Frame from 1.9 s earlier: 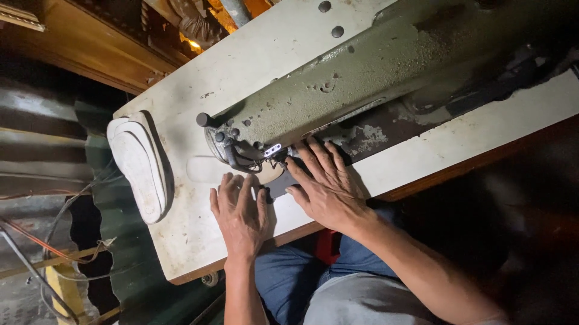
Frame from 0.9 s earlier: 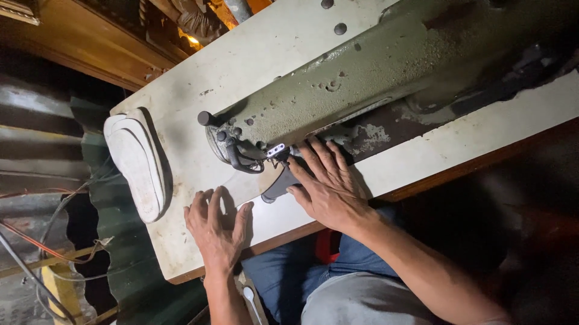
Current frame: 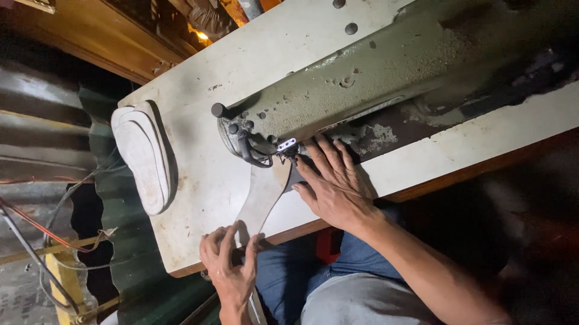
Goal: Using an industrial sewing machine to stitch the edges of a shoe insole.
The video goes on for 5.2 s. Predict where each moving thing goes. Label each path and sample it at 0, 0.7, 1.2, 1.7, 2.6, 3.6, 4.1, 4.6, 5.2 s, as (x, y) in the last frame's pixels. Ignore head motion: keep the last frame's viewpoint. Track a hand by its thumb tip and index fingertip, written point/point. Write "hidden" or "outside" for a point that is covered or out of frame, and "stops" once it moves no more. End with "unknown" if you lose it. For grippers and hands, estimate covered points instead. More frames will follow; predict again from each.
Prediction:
beige shoe insole: (261, 197) (276, 197) (274, 195) (274, 192) (278, 185) (278, 178) (278, 173) (276, 167) (274, 160)
left hand: (258, 239)/(236, 223) (282, 254)/(266, 238) (273, 249)/(261, 232) (276, 247)/(265, 231) (292, 239)/(281, 224) (294, 231)/(282, 217) (294, 228)/(282, 214) (294, 218)/(283, 205) (292, 210)/(283, 198)

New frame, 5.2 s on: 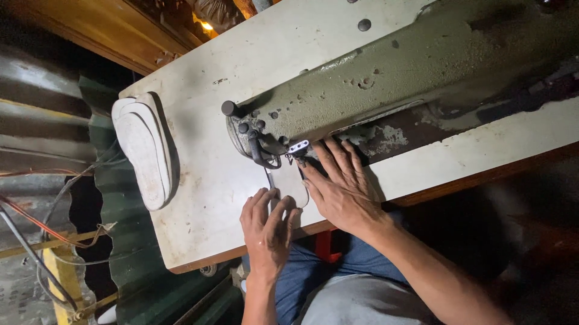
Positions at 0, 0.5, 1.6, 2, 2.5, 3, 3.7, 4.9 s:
beige shoe insole: (280, 160) (277, 154) (272, 144) (270, 140) (268, 133) (266, 129) (263, 121) (242, 170)
left hand: (296, 211)/(287, 199) (297, 206)/(288, 189) (291, 193)/(287, 175) (291, 191)/(284, 170) (288, 183)/(277, 161) (285, 179)/(276, 157) (275, 177)/(264, 163) (282, 187)/(268, 169)

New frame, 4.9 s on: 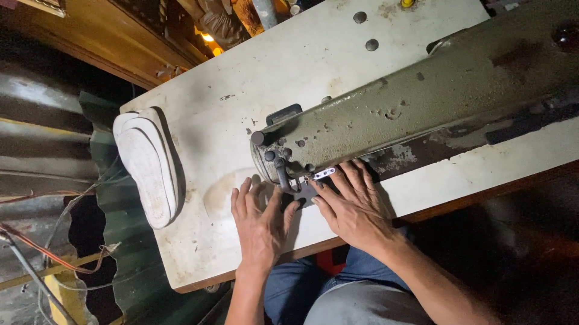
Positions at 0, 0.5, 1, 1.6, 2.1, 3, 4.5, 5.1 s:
beige shoe insole: (254, 189) (259, 194) (271, 207) (299, 214) (304, 208) (300, 193) (290, 157) (282, 147)
left hand: (296, 205)/(281, 187) (288, 220)/(263, 193) (276, 250)/(251, 234) (319, 269)/(301, 250) (326, 258)/(308, 240) (317, 242)/(303, 223) (304, 213)/(285, 195) (273, 192)/(274, 178)
right hand: (316, 199)/(310, 179) (318, 201)/(317, 183) (319, 200)/(317, 183) (325, 198)/(320, 186) (324, 198)/(320, 183) (325, 197)/(321, 182) (325, 195)/(320, 175) (320, 198)/(319, 178)

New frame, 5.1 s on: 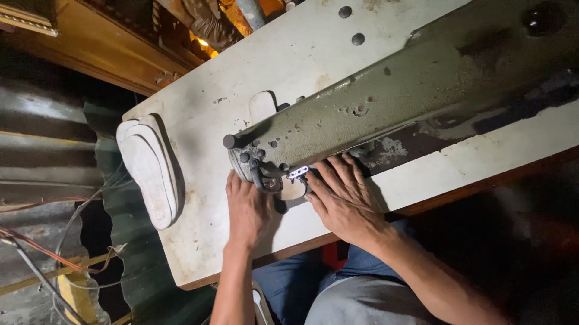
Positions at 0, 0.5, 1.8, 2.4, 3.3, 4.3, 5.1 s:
beige shoe insole: (275, 147) (268, 139) (257, 198) (284, 204) (289, 197) (286, 180) (275, 164)
left hand: (268, 191)/(268, 178) (261, 162)/(261, 140) (281, 225)/(271, 203) (303, 240)/(285, 218) (305, 253)/(297, 235) (303, 232)/(292, 215) (299, 214)/(289, 199)

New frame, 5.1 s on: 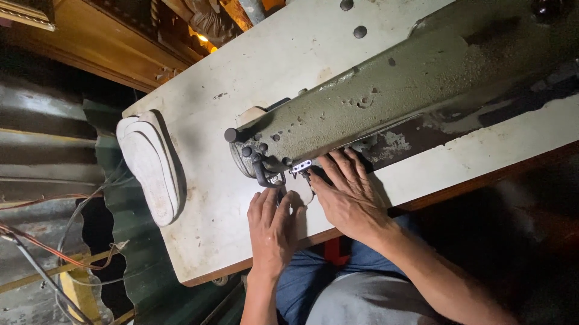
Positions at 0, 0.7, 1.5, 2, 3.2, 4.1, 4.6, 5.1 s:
beige shoe insole: (276, 159) (271, 148) (260, 136) (248, 162) (285, 214) (301, 208) (299, 204) (297, 199)
left hand: (300, 209)/(290, 195) (289, 198)/(283, 185) (264, 170)/(269, 156) (263, 182)/(258, 178) (294, 253)/(270, 226) (318, 256)/(300, 230) (316, 253)/(298, 226) (314, 248)/(297, 222)

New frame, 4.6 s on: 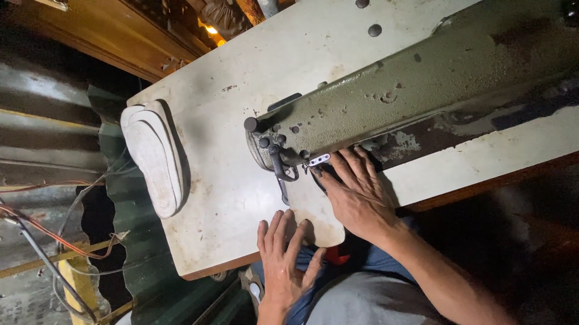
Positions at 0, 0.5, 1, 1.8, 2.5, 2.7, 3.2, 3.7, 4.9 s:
beige shoe insole: (307, 200) (305, 195) (303, 190) (302, 181) (297, 174) (297, 172) (296, 166) (295, 161) (292, 147)
left hand: (322, 249)/(306, 222) (320, 245)/(304, 218) (317, 239)/(302, 214) (322, 231)/(303, 208) (315, 226)/(302, 204) (313, 223)/(301, 203) (312, 220)/(300, 199) (310, 215)/(298, 194) (303, 206)/(294, 185)

